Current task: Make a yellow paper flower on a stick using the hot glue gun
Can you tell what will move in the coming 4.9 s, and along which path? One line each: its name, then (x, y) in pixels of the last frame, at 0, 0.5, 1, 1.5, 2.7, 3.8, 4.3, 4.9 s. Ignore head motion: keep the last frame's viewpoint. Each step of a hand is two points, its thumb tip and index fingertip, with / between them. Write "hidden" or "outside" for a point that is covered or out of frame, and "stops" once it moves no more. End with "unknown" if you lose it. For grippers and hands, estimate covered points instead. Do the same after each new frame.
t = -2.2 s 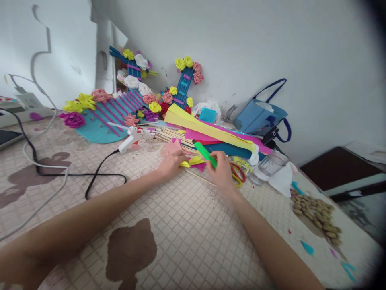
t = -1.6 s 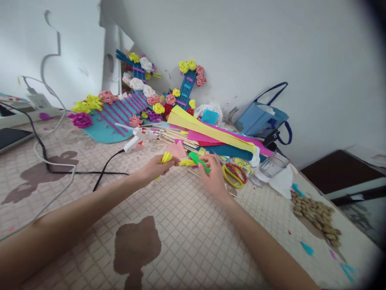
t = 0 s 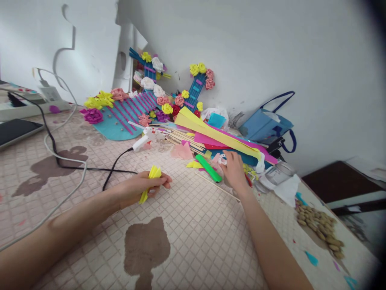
folded yellow paper: (151, 180) (153, 180) (156, 183) (159, 178) (163, 189) (162, 186) (160, 185) (160, 181)
clear tape roll: (223, 159) (213, 160) (180, 175) (179, 186) (180, 200) (178, 197) (177, 196) (179, 192)
pale pink paper scrap: (216, 163) (207, 160) (178, 167) (179, 177) (208, 168) hidden hidden hidden
red and yellow scissors: (247, 179) (247, 179) (247, 179) (247, 179) (247, 179) (240, 171) (236, 177) (236, 179)
left hand: (170, 181)/(170, 182) (173, 184)/(174, 182) (178, 182)/(171, 187) (173, 185)/(168, 181) (175, 196)/(172, 194) (172, 192)/(170, 190) (172, 191)/(169, 189) (175, 190)/(171, 178)
right hand: (221, 163)/(221, 153) (210, 166)/(214, 155) (178, 184)/(185, 176) (197, 171)/(188, 165) (214, 157)/(214, 154) (238, 170)/(243, 169) (234, 177)/(238, 172) (181, 192)/(184, 189)

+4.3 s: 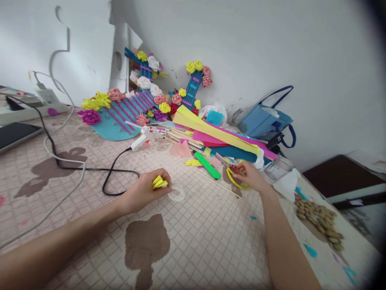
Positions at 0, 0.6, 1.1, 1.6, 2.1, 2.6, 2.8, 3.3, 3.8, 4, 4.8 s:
folded yellow paper: (159, 183) (159, 178) (152, 178) (164, 198) (164, 182) (165, 178) (173, 186) (170, 186) stops
clear tape roll: (176, 193) (177, 189) (182, 186) (176, 202) (182, 188) (191, 179) (192, 178) hidden hidden hidden hidden
left hand: (171, 189)/(168, 186) (173, 187)/(170, 176) (167, 182)/(172, 177) (160, 204)/(168, 194) (160, 184)/(159, 186) (163, 181)/(163, 181) (169, 186)/(171, 187) (170, 187)/(174, 186) (168, 188)/(170, 183) (166, 185)/(168, 187) (167, 186)/(167, 187)
right hand: (233, 174)/(237, 169) (179, 189)/(182, 186) (186, 182)/(187, 174) (169, 201)/(162, 200) (176, 195)/(174, 182) (189, 184)/(186, 172) (191, 176)/(190, 165) (177, 180)/(172, 173) (179, 187)/(174, 187) (178, 188)/(174, 187) (175, 188)/(173, 188)

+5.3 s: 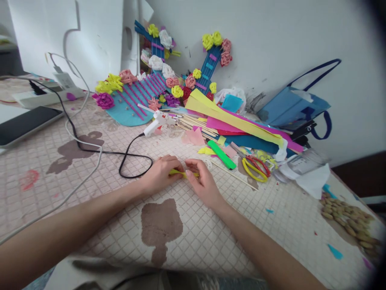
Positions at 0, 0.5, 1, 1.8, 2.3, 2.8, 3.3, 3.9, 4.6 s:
folded yellow paper: (183, 172) (184, 173) (180, 161) (188, 175) (190, 172) (191, 175) (192, 185) (188, 180) (189, 172)
clear tape roll: hidden hidden (205, 164) (204, 161) (200, 162) (194, 164) (195, 176) (191, 169) (189, 164)
left hand: (181, 174)/(181, 175) (182, 175)/(181, 175) (180, 164)/(177, 165) (186, 176)/(185, 176) (189, 176)/(186, 176) (191, 177)/(189, 178) (190, 187)/(191, 187) (183, 178)/(187, 180) (183, 174)/(183, 176)
right hand: (188, 173)/(186, 163) (188, 176)/(186, 178) (212, 170)/(210, 166) (210, 168)/(205, 165) (206, 170)/(202, 168) (208, 166)/(201, 166) (202, 172)/(199, 172) (200, 161)/(195, 164) (194, 169)/(198, 165)

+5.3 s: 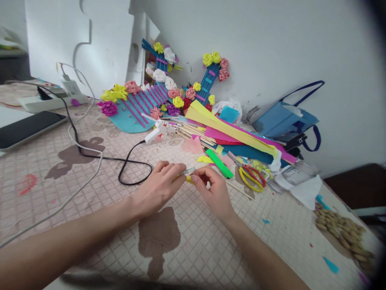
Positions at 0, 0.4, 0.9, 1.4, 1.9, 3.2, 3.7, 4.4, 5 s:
folded yellow paper: (188, 178) (189, 179) (190, 180) (191, 194) (191, 202) (182, 169) (181, 178) (186, 180) (185, 179)
clear tape roll: (189, 172) (190, 172) (190, 173) (194, 186) (197, 195) (197, 189) (182, 192) (184, 195) (184, 195)
left hand: (181, 180)/(183, 181) (183, 182)/(186, 181) (181, 179)/(184, 180) (186, 191)/(189, 193) (190, 202)/(191, 202) (183, 172)/(180, 173) (183, 180)/(187, 181) (184, 182)/(184, 182) (182, 181)/(184, 181)
right hand: (193, 177)/(193, 180) (195, 175)/(196, 180) (201, 172)/(199, 178) (207, 175)/(199, 171) (202, 185)/(197, 187) (203, 181)/(202, 183) (188, 184)/(187, 184) stops

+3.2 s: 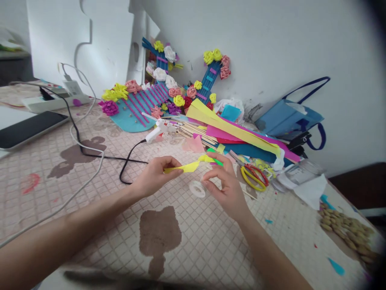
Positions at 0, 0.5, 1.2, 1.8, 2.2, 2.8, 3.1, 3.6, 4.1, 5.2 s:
folded yellow paper: (183, 168) (182, 177) (187, 179) (186, 178) (187, 179) (185, 178) (186, 178) (189, 178) (187, 177) (187, 176)
clear tape roll: (197, 188) (182, 191) (185, 194) (184, 194) (185, 193) (183, 192) (184, 191) (185, 190) (187, 189) (185, 187)
left hand: (183, 171)/(181, 172) (183, 179)/(188, 181) (185, 181)/(185, 181) (183, 180)/(185, 180) (183, 182)/(185, 183) (184, 181)/(185, 182) (182, 180)/(183, 180) (185, 180)/(191, 178) (188, 181)/(188, 180) (188, 175)/(184, 180)
right hand: (204, 180)/(203, 182) (189, 183)/(188, 183) (190, 179)/(189, 183) (190, 180)/(188, 182) (190, 179)/(189, 178) (193, 182)/(190, 177) (190, 181)/(186, 179) (189, 180)/(192, 183) (193, 180)/(192, 176) (184, 185)/(192, 161)

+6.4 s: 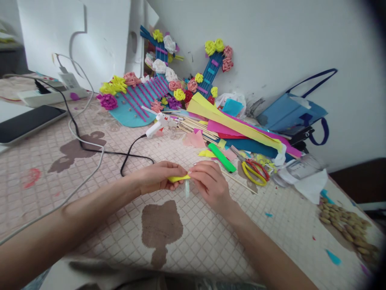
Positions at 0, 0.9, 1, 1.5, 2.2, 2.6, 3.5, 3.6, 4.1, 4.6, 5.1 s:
folded yellow paper: (183, 177) (188, 173) (188, 173) (187, 177) (184, 165) (181, 163) (180, 164) (180, 165) (181, 178) (186, 171) (189, 173)
clear tape roll: (187, 188) (187, 187) (187, 188) (188, 189) (188, 174) (189, 170) (188, 168) (188, 169) (190, 188) (184, 183) (185, 185)
left hand: (190, 173)/(185, 178) (184, 174)/(186, 175) (184, 175)/(186, 176) (187, 174)/(186, 179) (181, 165)/(181, 169) (181, 160)/(180, 168) (183, 161)/(180, 168) (183, 162)/(180, 169) (189, 171)/(184, 181) (184, 172)/(191, 173) (187, 175)/(187, 176)
right hand: (194, 179)/(186, 178) (195, 175)/(192, 171) (195, 176)/(192, 171) (193, 177)/(191, 173) (188, 182)/(189, 175) (190, 177)/(189, 179) (190, 175)/(188, 180) (193, 173)/(191, 167) (196, 176)/(187, 172) (195, 173)/(190, 170) (192, 176)/(189, 174)

